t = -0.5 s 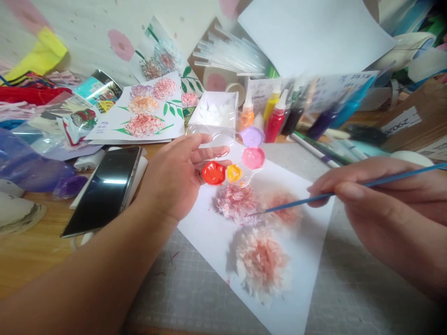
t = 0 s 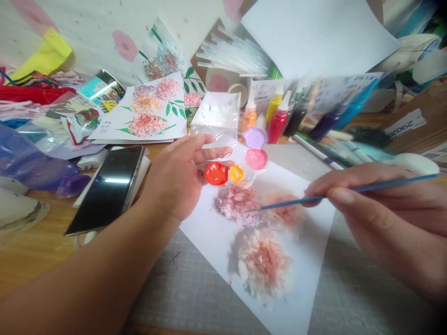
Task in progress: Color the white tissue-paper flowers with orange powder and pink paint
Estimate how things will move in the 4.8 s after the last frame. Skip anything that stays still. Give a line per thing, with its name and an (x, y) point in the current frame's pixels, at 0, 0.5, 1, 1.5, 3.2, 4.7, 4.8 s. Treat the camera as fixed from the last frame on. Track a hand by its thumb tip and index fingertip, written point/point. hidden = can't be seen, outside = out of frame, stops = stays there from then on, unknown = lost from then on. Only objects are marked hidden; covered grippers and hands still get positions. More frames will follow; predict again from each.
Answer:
thin blue paintbrush: (341, 193) (351, 188) (341, 183) (336, 181) (354, 160) (328, 167) (331, 168)
left hand: (209, 140)/(208, 139) (208, 141)/(209, 140) (209, 139)/(208, 140) (210, 140)/(208, 140) (202, 143)/(206, 139) stops
right hand: (329, 195)/(320, 196) (333, 189)/(326, 192) (335, 180)/(325, 181) (324, 179)/(314, 183) (357, 153)/(352, 157) (316, 170)/(314, 165) (319, 169)/(316, 165)

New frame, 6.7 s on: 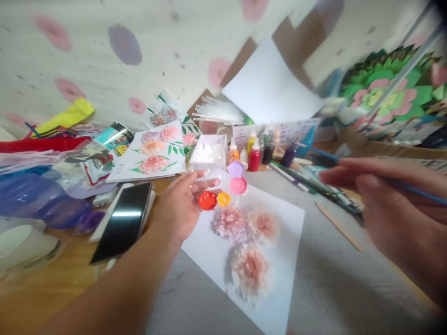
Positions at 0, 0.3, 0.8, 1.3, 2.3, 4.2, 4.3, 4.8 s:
clear plastic paint palette: (220, 186) (264, 268) (166, 278) (169, 241) (188, 250) (227, 199) stops
thin blue paintbrush: (370, 175) (367, 207) (307, 196) (300, 202) (333, 286) (331, 217) (322, 223) (303, 227)
white paper sheet with tissue flowers: (242, 238) (242, 238) (242, 238) (233, 236) (259, 297) (242, 259) stops
left hand: (199, 175)/(203, 176) (244, 231)/(249, 235) (144, 271)/(147, 268) (151, 244)/(153, 239) (172, 245)/(178, 242) (208, 186)/(213, 185) stops
right hand: (363, 183)/(343, 172) (356, 218)/(327, 207) (292, 215)/(288, 201) (304, 224)/(290, 211) outside (351, 198)/(337, 211) (342, 201)/(330, 214) (312, 205)/(311, 218)

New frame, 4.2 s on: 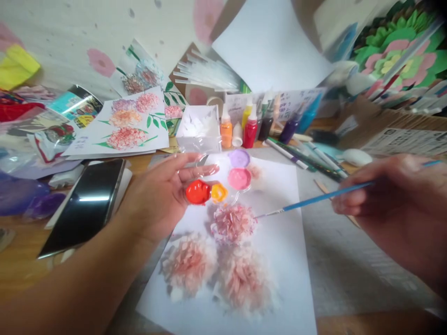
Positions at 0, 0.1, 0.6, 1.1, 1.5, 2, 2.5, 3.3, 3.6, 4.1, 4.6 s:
clear plastic paint palette: (215, 174) (215, 172) (217, 173) (217, 171) (214, 172) (213, 171) (210, 170) (209, 169) stops
thin blue paintbrush: (342, 191) (330, 198) (305, 204) (312, 198) (304, 199) (302, 202) (311, 195) (315, 193) (315, 192) (313, 193) (304, 192)
left hand: (192, 158)/(198, 157) (191, 156)/(196, 155) (192, 156)/(197, 155) (192, 155)/(196, 153) (192, 154)/(197, 153) (190, 154)/(195, 152) (186, 158)/(195, 152) (181, 153)/(194, 152) stops
right hand: (373, 166)/(352, 182) (361, 170)/(341, 187) (321, 177)/(315, 192) (326, 175)/(319, 191) (317, 173)/(309, 190) (322, 177)/(310, 193) (328, 170)/(316, 189) (331, 167)/(320, 187) (329, 167)/(321, 187) (329, 167)/(317, 185) (320, 168)/(318, 185)

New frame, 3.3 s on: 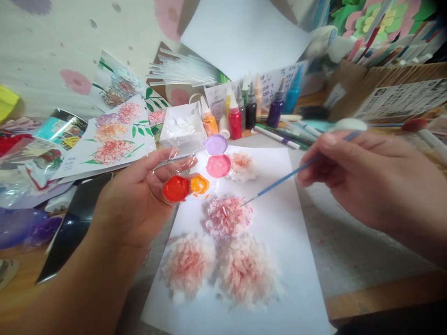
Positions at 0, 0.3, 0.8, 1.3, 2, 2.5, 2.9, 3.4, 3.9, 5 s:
clear plastic paint palette: (195, 167) (193, 167) (192, 167) (191, 166) (190, 166) (191, 166) (191, 165) (191, 165) (192, 166) (209, 181)
thin blue paintbrush: (300, 169) (301, 169) (299, 171) (292, 171) (294, 174) (289, 178) (291, 178) (301, 181) (295, 186) (352, 143)
left hand: (162, 156)/(175, 153) (160, 156)/(173, 152) (162, 157)/(177, 151) (160, 156)/(173, 151) (162, 159)/(176, 149) (161, 157)/(174, 150) (160, 155)/(173, 150) (158, 154)/(172, 151) (160, 154)/(173, 151) (178, 162)/(188, 160)
right hand: (310, 139)/(305, 163) (311, 139)/(307, 163) (309, 139)/(303, 162) (305, 143)/(305, 162) (308, 142)/(310, 162) (299, 145)/(301, 168) (301, 146)/(301, 170) (310, 148)/(310, 172) (307, 152)/(303, 175) (392, 102)/(389, 125)

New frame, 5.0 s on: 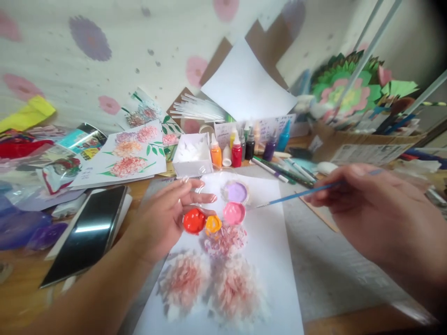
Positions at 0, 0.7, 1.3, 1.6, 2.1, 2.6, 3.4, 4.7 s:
thin blue paintbrush: (318, 190) (322, 203) (286, 223) (286, 223) (289, 221) (287, 223) (287, 226) (285, 227)
right hand: (338, 168)/(336, 182) (340, 176)/(338, 190) (296, 199)/(297, 214) (295, 199)/(296, 214) (296, 197)/(297, 211) (295, 198)/(296, 212) (295, 201)/(294, 217) (294, 206)/(294, 222)

